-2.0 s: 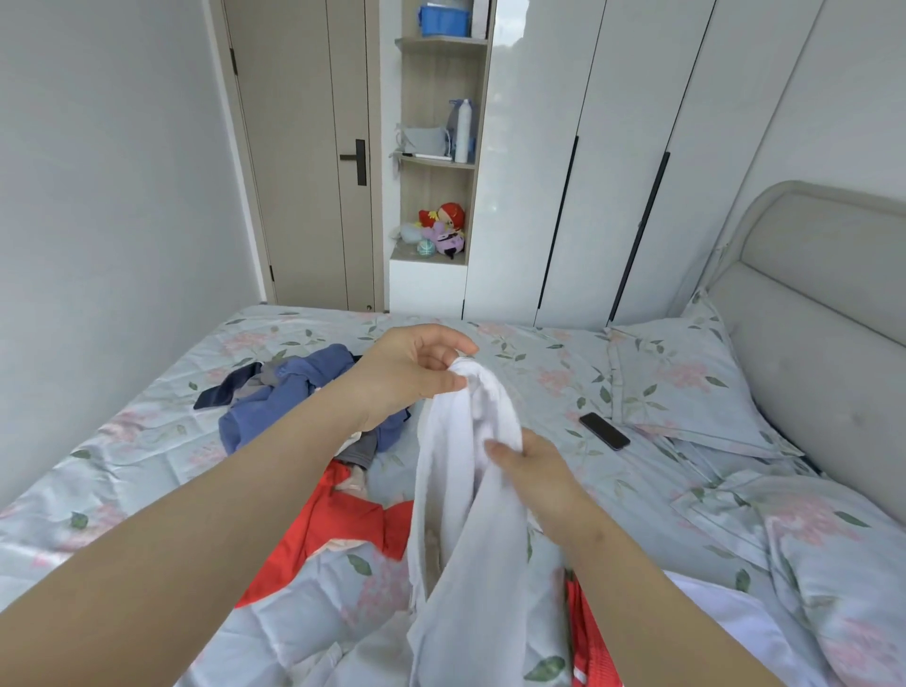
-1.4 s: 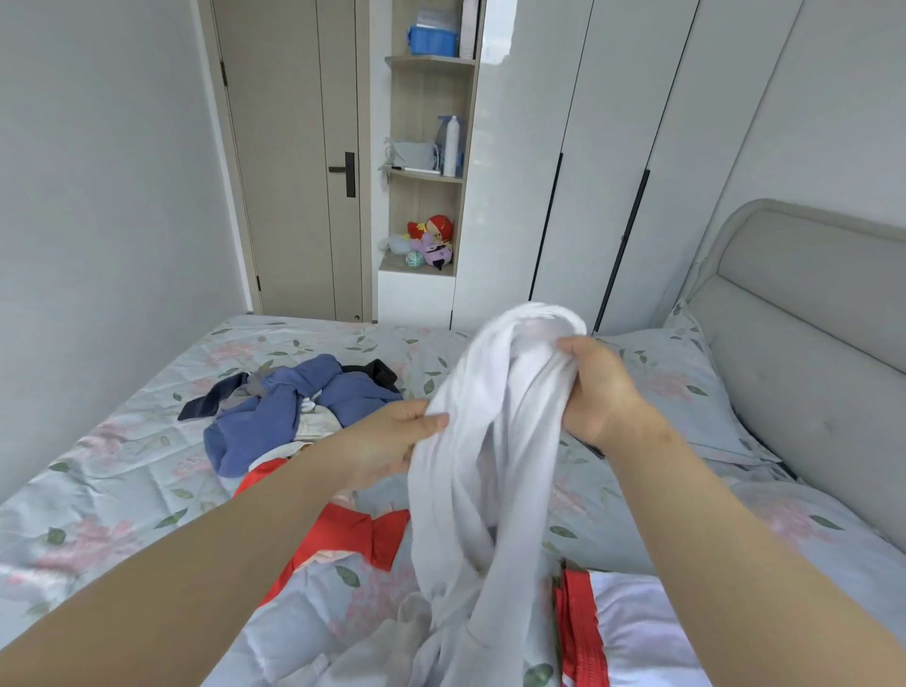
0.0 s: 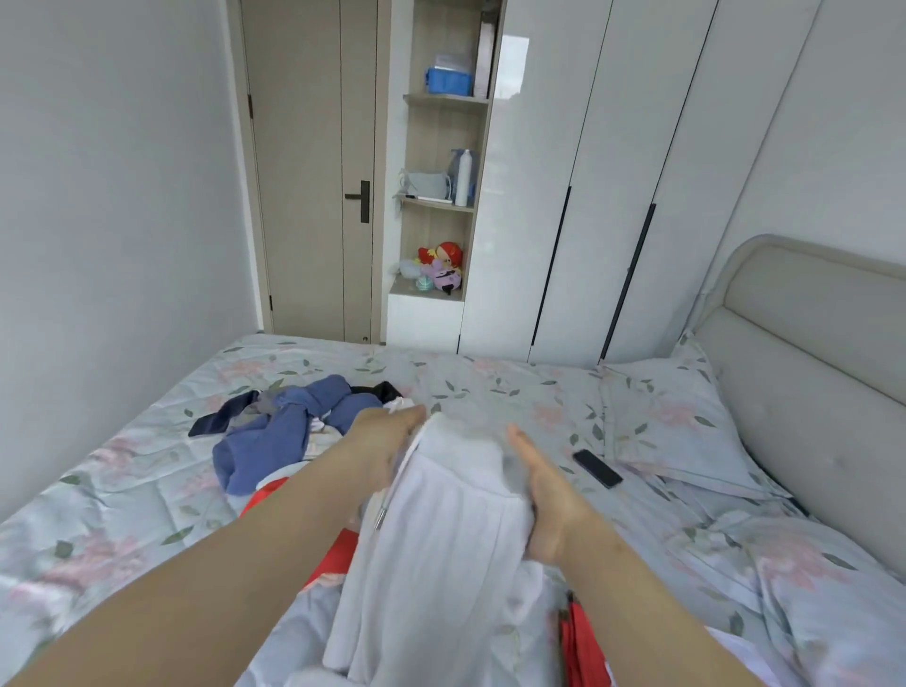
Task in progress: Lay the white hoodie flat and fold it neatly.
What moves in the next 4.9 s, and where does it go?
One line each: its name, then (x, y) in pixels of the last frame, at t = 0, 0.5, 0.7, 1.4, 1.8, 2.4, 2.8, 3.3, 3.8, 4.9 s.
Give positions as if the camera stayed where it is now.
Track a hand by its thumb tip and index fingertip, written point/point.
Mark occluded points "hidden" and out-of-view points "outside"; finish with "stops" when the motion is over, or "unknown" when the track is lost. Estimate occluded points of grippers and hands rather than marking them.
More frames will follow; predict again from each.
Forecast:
white zip hoodie with red stripes: (436, 555) (434, 442) (437, 520) (417, 535) (406, 498) (431, 513) (422, 489) (429, 550) (424, 606) (414, 550)
left hand: (426, 410)/(422, 422) (377, 241)/(412, 255) (433, 391)/(437, 393) (391, 409)/(400, 410) (355, 377)/(379, 371) (379, 358)/(379, 347) (314, 313)/(315, 285) (325, 440)/(329, 421) (337, 450)/(341, 448) (397, 466)/(394, 433)
right hand: (499, 413)/(461, 453) (548, 293)/(554, 276) (468, 399)/(459, 408) (508, 426)/(522, 425) (525, 345)/(540, 347) (551, 366)/(558, 371) (580, 346)/(592, 344) (566, 395)/(569, 381) (560, 492)/(538, 461) (486, 485)/(498, 451)

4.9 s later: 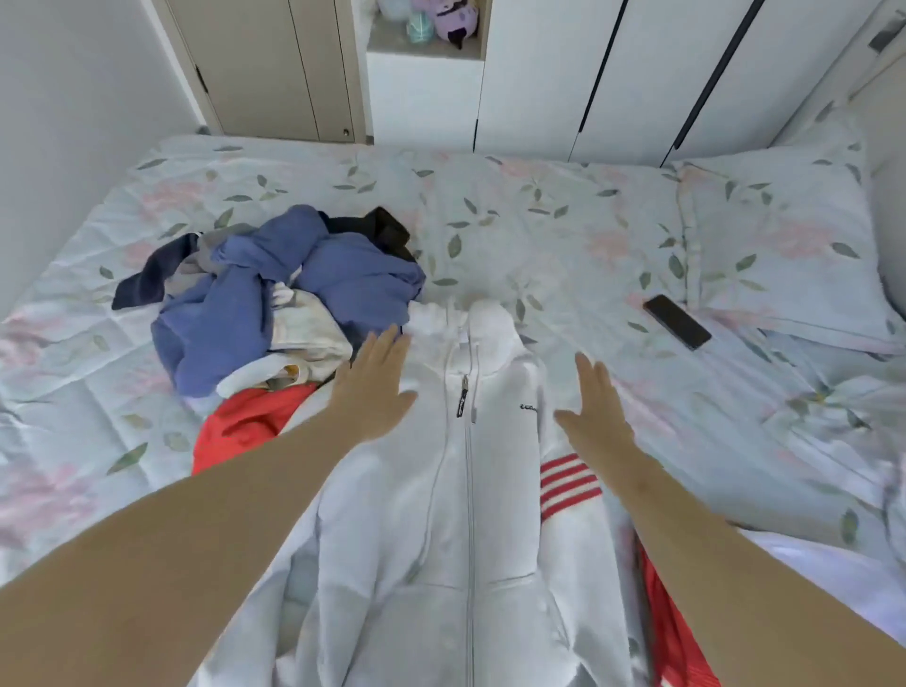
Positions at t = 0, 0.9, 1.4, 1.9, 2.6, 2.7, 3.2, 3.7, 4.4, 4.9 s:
white zip hoodie with red stripes: (453, 517) (480, 517) (469, 523) (483, 533) (484, 528) (489, 535) (485, 535) (487, 520) (485, 525) (485, 560)
left hand: (412, 383)/(400, 326) (490, 579)/(469, 534) (510, 642)/(498, 579) outside/(501, 631) (503, 649)/(485, 593) (504, 657)/(484, 610) outside/(468, 608) (441, 623)/(453, 572) (402, 651)/(437, 610) outside
right hand: (559, 408)/(578, 350) (703, 446)/(725, 421) (585, 632)/(590, 607) (619, 596)/(612, 595) outside/(571, 679) (577, 682)/(577, 664) (642, 680)/(628, 666) (624, 599)/(620, 561) (656, 647)/(650, 649) outside

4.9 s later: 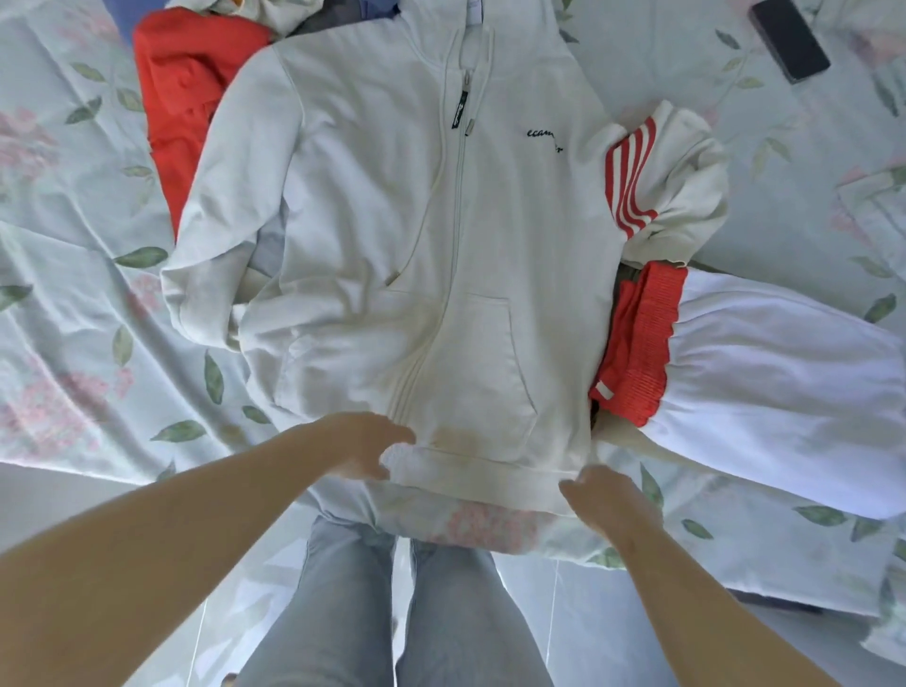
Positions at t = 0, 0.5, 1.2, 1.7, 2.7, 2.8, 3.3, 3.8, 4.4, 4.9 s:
white zip hoodie with red stripes: (446, 255) (430, 264) (387, 255) (386, 258) (397, 238) (410, 243) (385, 201) (354, 205) (262, 159) (178, 111)
left hand: (383, 469)/(414, 434) (236, 368)/(225, 346) (189, 448)/(189, 456) (229, 344)/(248, 359) (193, 268)/(182, 254) (212, 252)/(180, 230) (92, 187)/(94, 177) (93, 219)/(92, 221) outside outside
right hand: (569, 482)/(574, 496) (408, 423)/(410, 425) (326, 411)/(348, 375) (311, 476)/(346, 394) (347, 341)/(360, 322) (354, 312)/(364, 293) (349, 253)/(354, 243) (268, 253)/(280, 242) (188, 231)/(200, 222) (49, 147)/(56, 143)

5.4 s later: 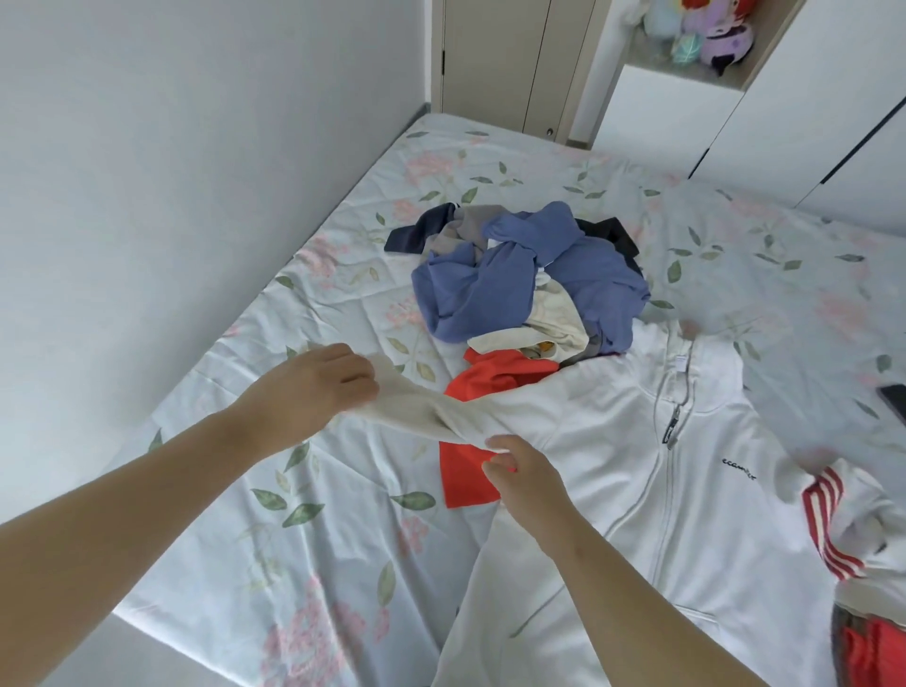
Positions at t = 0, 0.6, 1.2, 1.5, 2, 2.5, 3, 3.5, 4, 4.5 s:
white zip hoodie with red stripes: (648, 517) (645, 518) (651, 517) (658, 517) (659, 522) (659, 524) (654, 523) (658, 525) (659, 513) (683, 529)
left hand: (324, 378)/(356, 396) (382, 403)/(385, 399) (372, 361)/(386, 343) (308, 313)/(296, 305) (300, 302)/(299, 299) (275, 309)/(272, 306) (262, 359)/(294, 320) (288, 340)/(284, 313) (273, 298)/(274, 269) (368, 258)/(373, 261)
right hand: (488, 462)/(480, 437) (462, 407)/(455, 398) (478, 425)/(475, 414) (485, 418)/(482, 406) (513, 445)/(510, 439) (495, 441)/(492, 437) (504, 456)/(500, 458) (506, 465)/(504, 470) (502, 451)/(496, 454) (554, 462)/(549, 468)

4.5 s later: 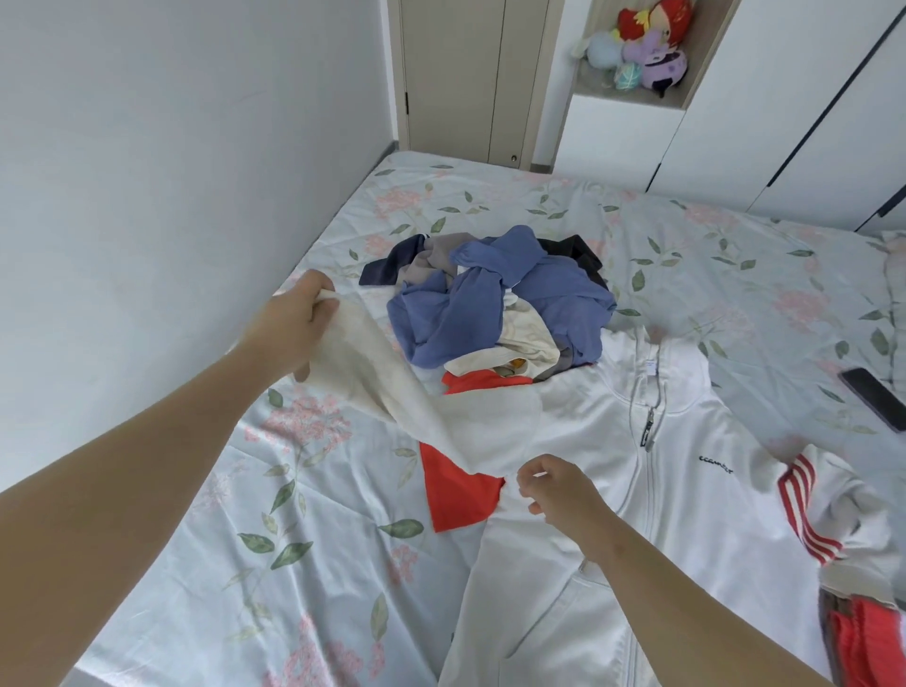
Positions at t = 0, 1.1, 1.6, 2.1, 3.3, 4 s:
white zip hoodie with red stripes: (640, 524) (650, 531) (657, 525) (655, 527) (696, 508) (777, 518)
left hand: (325, 297)/(330, 300) (605, 495)/(598, 506) (609, 498)/(603, 500) (631, 459)/(629, 446) (737, 551)/(751, 538) (693, 397)/(714, 400)
right hand: (521, 474)/(517, 480) (746, 528)/(759, 523) (822, 500)/(822, 501) (797, 542)/(799, 530) outside (849, 522)/(825, 500)

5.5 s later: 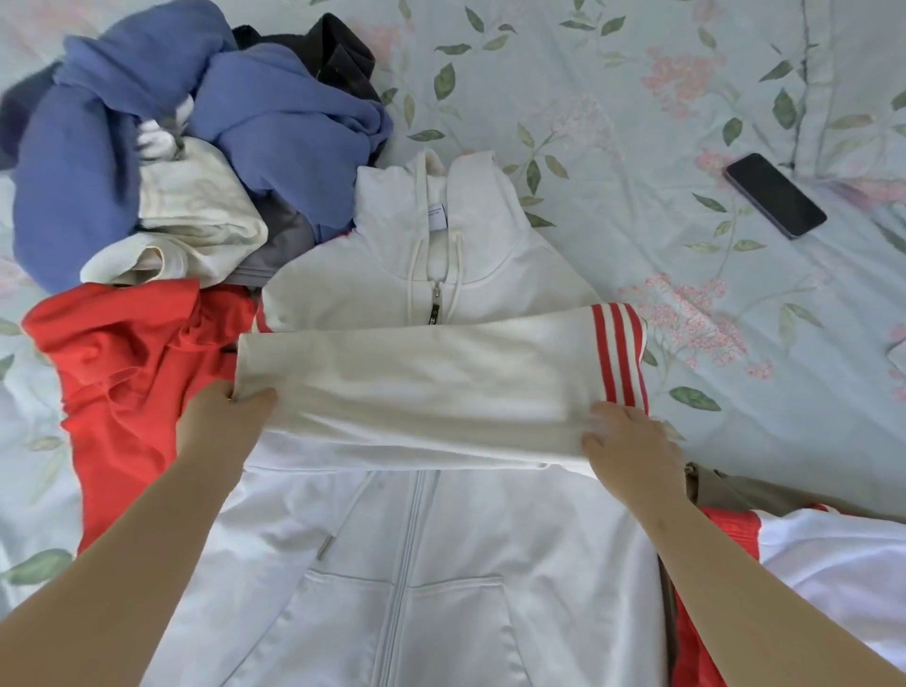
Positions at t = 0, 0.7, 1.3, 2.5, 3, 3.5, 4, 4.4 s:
white zip hoodie with red stripes: (425, 453) (426, 464) (417, 528) (401, 518) (419, 451) (418, 441) (417, 334) (420, 329)
left hand: (265, 387)/(254, 393) (351, 419)/(343, 398) outside (254, 644)/(265, 641) (310, 642)/(324, 562) (257, 529)/(299, 479) (361, 285)/(348, 223) (376, 447)/(402, 377)
right hand: (593, 429)/(591, 403) (491, 475)/(497, 415) outside outside/(527, 682) (539, 669)/(530, 588) (599, 552)/(580, 519) (513, 311)/(539, 242) (482, 442)/(463, 389)

